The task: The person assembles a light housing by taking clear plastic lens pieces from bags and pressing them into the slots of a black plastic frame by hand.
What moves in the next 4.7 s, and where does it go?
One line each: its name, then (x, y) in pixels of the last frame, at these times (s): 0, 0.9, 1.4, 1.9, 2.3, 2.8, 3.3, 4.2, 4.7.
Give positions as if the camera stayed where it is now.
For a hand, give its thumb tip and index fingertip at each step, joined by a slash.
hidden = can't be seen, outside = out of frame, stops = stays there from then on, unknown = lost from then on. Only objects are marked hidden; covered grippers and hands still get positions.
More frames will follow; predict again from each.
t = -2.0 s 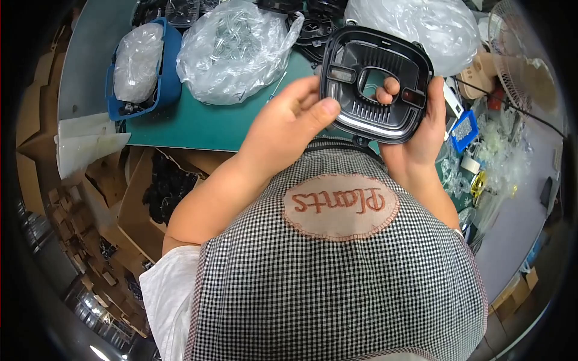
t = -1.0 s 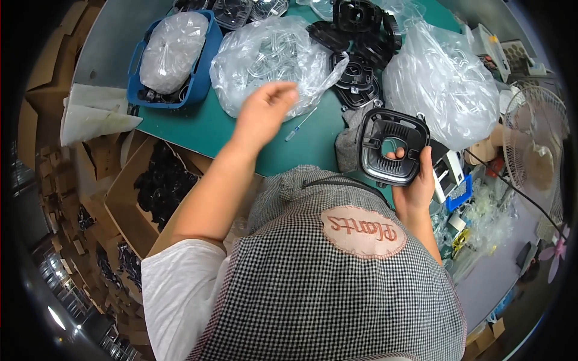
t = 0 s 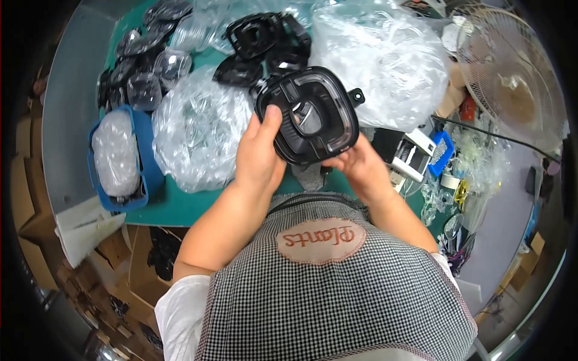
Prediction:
black square plastic light frame: (308, 116) (431, 153) (426, 156) (388, 165) (374, 187) (364, 186) (360, 186) (355, 198) (352, 198)
clear U-shaped plastic lens: hidden hidden (377, 83) (358, 175) (330, 205) (355, 245) (355, 232) (354, 246) (352, 238)
left hand: (272, 101)/(289, 93) (386, 67)/(382, 63) (382, 66)/(374, 68) (351, 178)/(356, 169) (342, 220)/(351, 205) (353, 241)/(363, 235) (339, 237)/(362, 227) (343, 246)/(350, 243) (339, 242)/(347, 234)
right hand: (347, 167)/(335, 125) (436, 183)/(430, 154) (442, 183)/(426, 151) (405, 183)/(395, 155) (397, 200)/(382, 176) (415, 184)/(372, 177) (406, 180)/(369, 182) (413, 193)/(363, 186) (403, 185)/(363, 188)

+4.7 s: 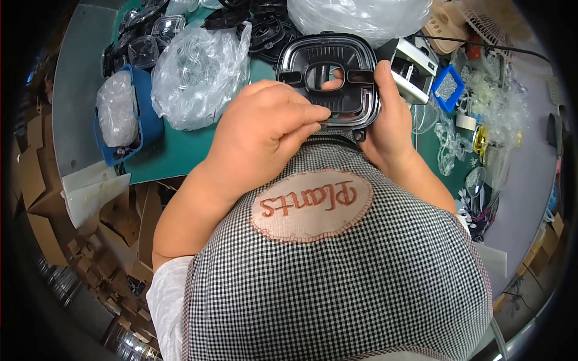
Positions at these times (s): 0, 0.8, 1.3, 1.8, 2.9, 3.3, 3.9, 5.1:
clear U-shaped plastic lens: (329, 121) (324, 124) (327, 114) (327, 118) (325, 117) (329, 129) (326, 130) (326, 133)
left hand: (313, 129)/(320, 112) (301, 125)/(307, 117) (303, 116)/(306, 104) (310, 122)/(314, 111) (311, 121)/(312, 109) (311, 133)/(316, 122) (313, 133)/(313, 122) (304, 134)/(317, 124)
right hand: (385, 62)/(338, 70) (391, 61)/(337, 66) (391, 58)/(341, 60) (384, 59)/(343, 65) (386, 60)/(342, 69) (398, 61)/(346, 69) (398, 65)/(348, 64) (382, 68)/(338, 74)

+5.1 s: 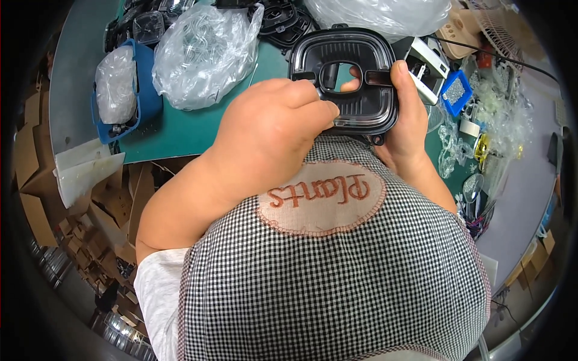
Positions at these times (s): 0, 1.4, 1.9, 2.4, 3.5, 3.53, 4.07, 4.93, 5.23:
black square plastic light frame: (342, 79) (347, 85) (349, 88) (345, 89) (349, 95) (350, 95) (345, 84) (334, 75) (336, 73)
clear U-shaped plastic lens: (340, 122) (341, 146) (344, 144) (340, 140) (345, 145) (346, 145) (338, 129) (332, 127) (330, 120)
left hand: (315, 121)/(332, 111) (313, 149)/(326, 137) (310, 150)/(327, 136) (315, 143)/(330, 133) (315, 155)/(338, 133) (315, 154)/(339, 132) (319, 143)/(341, 118) (327, 138)/(351, 120) (341, 136)/(343, 115)
right hand: (402, 62)/(356, 63) (428, 78)/(366, 78) (423, 80)/(370, 77) (411, 78)/(364, 84) (416, 84)/(365, 86) (417, 83)/(366, 84) (409, 90)/(360, 79) (393, 97)/(367, 61) (388, 88)/(366, 65)

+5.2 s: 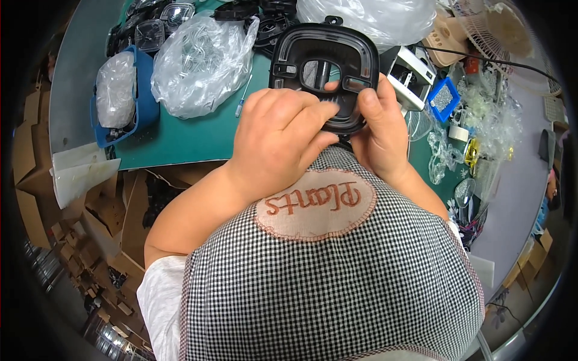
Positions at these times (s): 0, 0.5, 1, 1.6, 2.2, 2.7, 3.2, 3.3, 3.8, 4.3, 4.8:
black square plastic light frame: (323, 78) (324, 70) (327, 66) (327, 69) (321, 72) (324, 75) (321, 103) (318, 101) (317, 92) (317, 90) (313, 94)
clear U-shaped plastic lens: (318, 121) (312, 110) (307, 109) hidden hidden (316, 120) (323, 143) (317, 140) (313, 134) (309, 128) (305, 121)
left hand: (329, 137)/(330, 115) (331, 119)/(324, 113) (325, 114)/(316, 112) (335, 128)/(338, 122) (330, 136)/(334, 122) (302, 131)/(306, 108) (293, 161)/(292, 136) (303, 155)/(299, 131) (327, 132)/(317, 125) (317, 124)/(312, 122) (323, 114)/(313, 112)
right hand: (370, 89)/(351, 71) (352, 92)/(351, 73) (345, 97)/(352, 74) (354, 102)/(346, 65) (354, 107)/(342, 65) (379, 87)/(344, 70) (368, 94)/(341, 89) (357, 99)/(339, 89) (339, 103)/(338, 86) (332, 104)/(338, 88) (340, 96)/(334, 90)

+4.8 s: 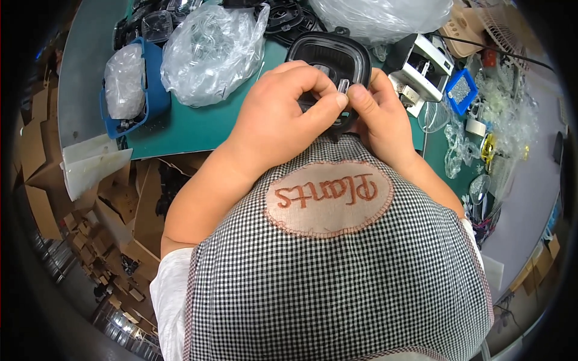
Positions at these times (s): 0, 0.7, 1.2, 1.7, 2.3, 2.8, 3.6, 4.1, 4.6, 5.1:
black square plastic light frame: (326, 81) (332, 78) (337, 71) (337, 67) (338, 71) (337, 70) (339, 73) (335, 77) stops
clear U-shaped plastic lens: (318, 110) (328, 114) (331, 118) (331, 115) (336, 111) (329, 121) (334, 117) (334, 120) (335, 120) (333, 126)
left hand: (337, 103)/(327, 100) (309, 116)/(312, 103) (307, 125)/(313, 112) (310, 120)/(316, 105) (311, 114)/(316, 103) (310, 122)/(313, 110) (316, 120)/(318, 108) (313, 121)/(315, 110) (306, 125)/(316, 111) (303, 126)/(317, 114)
right hand: (355, 84)/(349, 77) (384, 71)/(354, 67) (398, 84)/(361, 59) (403, 90)/(363, 61) (400, 79)/(362, 64) (410, 101)/(360, 62) (402, 85)/(366, 63) (402, 89)/(359, 68) (400, 88)/(360, 69) (403, 92)/(359, 69)

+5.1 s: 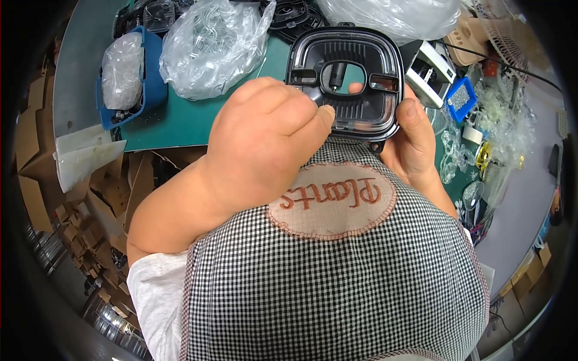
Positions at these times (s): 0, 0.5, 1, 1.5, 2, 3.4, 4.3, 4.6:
black square plastic light frame: (344, 81) (346, 79) (353, 69) (347, 69) (340, 68) (331, 68) (333, 74) (329, 74)
clear U-shaped plastic lens: (340, 127) (342, 125) (343, 120) (337, 121) (332, 118) (333, 110) (340, 116) (336, 115)
left hand: (309, 126)/(325, 114) (312, 136)/(334, 114) (295, 88)/(290, 54) (292, 84)/(310, 77) (291, 80)/(306, 80) (300, 97)/(308, 86) (299, 104)/(316, 98) (297, 104)/(311, 92)
right hand: (412, 98)/(368, 71) (412, 98)/(372, 70) (426, 102)/(378, 66) (392, 106)/(367, 73) (386, 100)/(361, 72) (362, 109)/(353, 82) (390, 101)/(364, 83) (388, 97)/(359, 84)

